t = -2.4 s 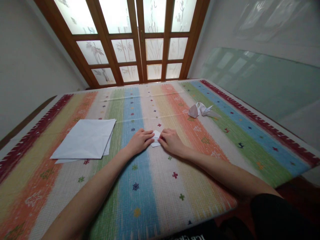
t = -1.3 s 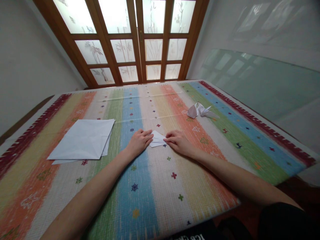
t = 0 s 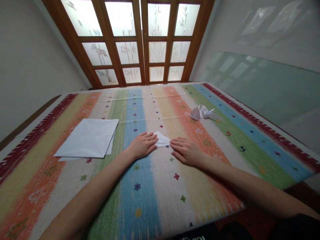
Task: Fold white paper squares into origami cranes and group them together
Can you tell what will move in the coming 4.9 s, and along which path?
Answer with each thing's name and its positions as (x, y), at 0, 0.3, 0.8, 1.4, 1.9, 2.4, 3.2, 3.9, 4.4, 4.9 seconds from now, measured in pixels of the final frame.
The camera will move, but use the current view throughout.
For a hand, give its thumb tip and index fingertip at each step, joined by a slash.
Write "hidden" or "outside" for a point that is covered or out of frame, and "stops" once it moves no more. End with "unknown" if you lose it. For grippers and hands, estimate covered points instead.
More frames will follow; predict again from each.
partly folded white paper crane: (159, 139) (159, 139) (156, 134) (153, 133) (154, 134) (155, 128) (155, 140) stops
left hand: (157, 147)/(159, 142) (156, 149)/(159, 142) (153, 142)/(156, 141) (154, 134)/(153, 134) (154, 135)/(155, 136) (151, 134)/(149, 130) (160, 152)/(159, 147) (157, 144)/(155, 147) (158, 147)/(157, 148) (157, 143)/(155, 148)
right hand: (172, 153)/(168, 149) (173, 148)/(170, 147) (160, 137)/(159, 125) (156, 135)/(157, 134) (155, 135)/(157, 137) (158, 134)/(158, 133) (160, 146)/(156, 144) (165, 146)/(165, 146) (165, 143)/(164, 146) (165, 142)/(166, 145)

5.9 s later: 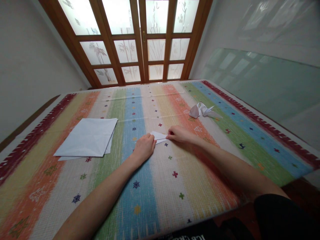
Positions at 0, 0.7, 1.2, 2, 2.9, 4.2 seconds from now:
left hand: (155, 140)/(153, 142) (155, 141)/(153, 142) (147, 143)/(149, 138) (160, 164)/(158, 143) (161, 163)/(160, 144) (156, 136)/(156, 137)
right hand: (166, 137)/(170, 139) (165, 151)/(159, 141) (162, 160)/(158, 141) (162, 140)/(163, 141) (172, 136)/(176, 137) (163, 136)/(162, 138)

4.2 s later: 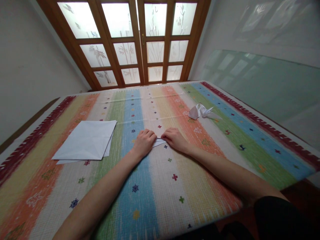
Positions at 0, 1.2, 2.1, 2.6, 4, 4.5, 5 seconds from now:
partly folded white paper crane: (156, 141) (156, 141) (156, 142) (156, 142) (155, 141) (150, 130) (154, 131)
left hand: (155, 138)/(155, 139) (153, 140)/(152, 142) (152, 140)/(151, 141) (152, 140)/(151, 143) (164, 158)/(161, 139) (151, 139)/(137, 124) (149, 136)/(149, 135)
right hand: (163, 138)/(162, 140) (165, 140)/(165, 141) (166, 140)/(166, 142) (166, 141)/(166, 143) (172, 140)/(169, 140) (157, 141)/(158, 140) (153, 142)/(150, 142)

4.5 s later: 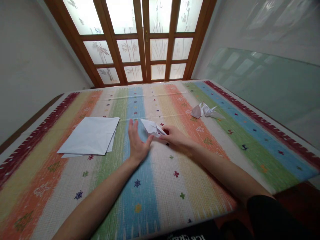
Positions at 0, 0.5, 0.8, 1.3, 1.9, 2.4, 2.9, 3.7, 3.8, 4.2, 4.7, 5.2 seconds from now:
partly folded white paper crane: (153, 128) (156, 128) (158, 131) (155, 141) (155, 142) (155, 142) (155, 142) (160, 140) (161, 139) (165, 139) (161, 138) (156, 132)
left hand: (153, 137)/(140, 121) (151, 133)/(151, 133) (154, 136)/(154, 134) (149, 140)/(151, 141) (148, 145)/(147, 147) (149, 144)/(148, 146) (149, 143)/(146, 145) (160, 166)/(156, 144) (161, 166)/(156, 144) (161, 158)/(157, 146) (159, 138)/(158, 130) (153, 130)/(155, 132)
right hand: (159, 139)/(160, 138) (155, 139)/(152, 139) (159, 134)/(163, 122) (155, 144)/(156, 144) (155, 143)/(157, 144) (155, 142)/(157, 144) (155, 142)/(157, 144) (161, 140)/(162, 137) (164, 140)/(166, 136) (172, 142)/(171, 131) (168, 128)/(165, 122) (157, 135)/(158, 132)

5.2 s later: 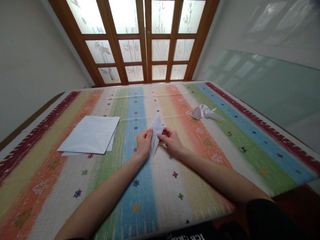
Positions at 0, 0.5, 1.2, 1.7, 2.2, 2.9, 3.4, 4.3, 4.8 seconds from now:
partly folded white paper crane: (156, 133) (157, 131) (158, 127) (160, 124) (156, 129) (154, 128) (154, 132) (159, 140) (159, 141)
left hand: (153, 130)/(155, 132) (156, 134)/(149, 131) (156, 135)/(154, 138) (160, 138)/(160, 133) (160, 132)/(158, 132) (160, 132)/(157, 131) (159, 132)/(158, 133) (164, 141)/(162, 142) (165, 143)/(162, 144)
right hand: (157, 135)/(157, 132) (159, 134)/(164, 132) (159, 137)/(161, 139) (163, 136)/(159, 134) (162, 136)/(162, 132) (161, 132)/(159, 132) (157, 133)/(159, 130) (165, 129)/(166, 123) (165, 129)/(166, 127)

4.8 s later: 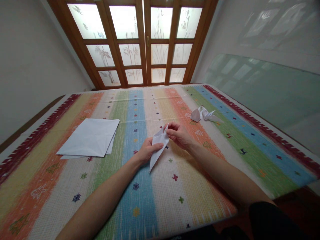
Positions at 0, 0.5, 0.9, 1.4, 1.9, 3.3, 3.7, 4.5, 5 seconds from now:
right hand: (165, 131)/(166, 130) (165, 130)/(168, 131) (165, 132)/(169, 132) (166, 128)/(171, 132) (165, 126)/(168, 129) (164, 127)/(163, 128) (165, 127)/(166, 128) (171, 122)/(168, 125) (161, 133)/(161, 134)

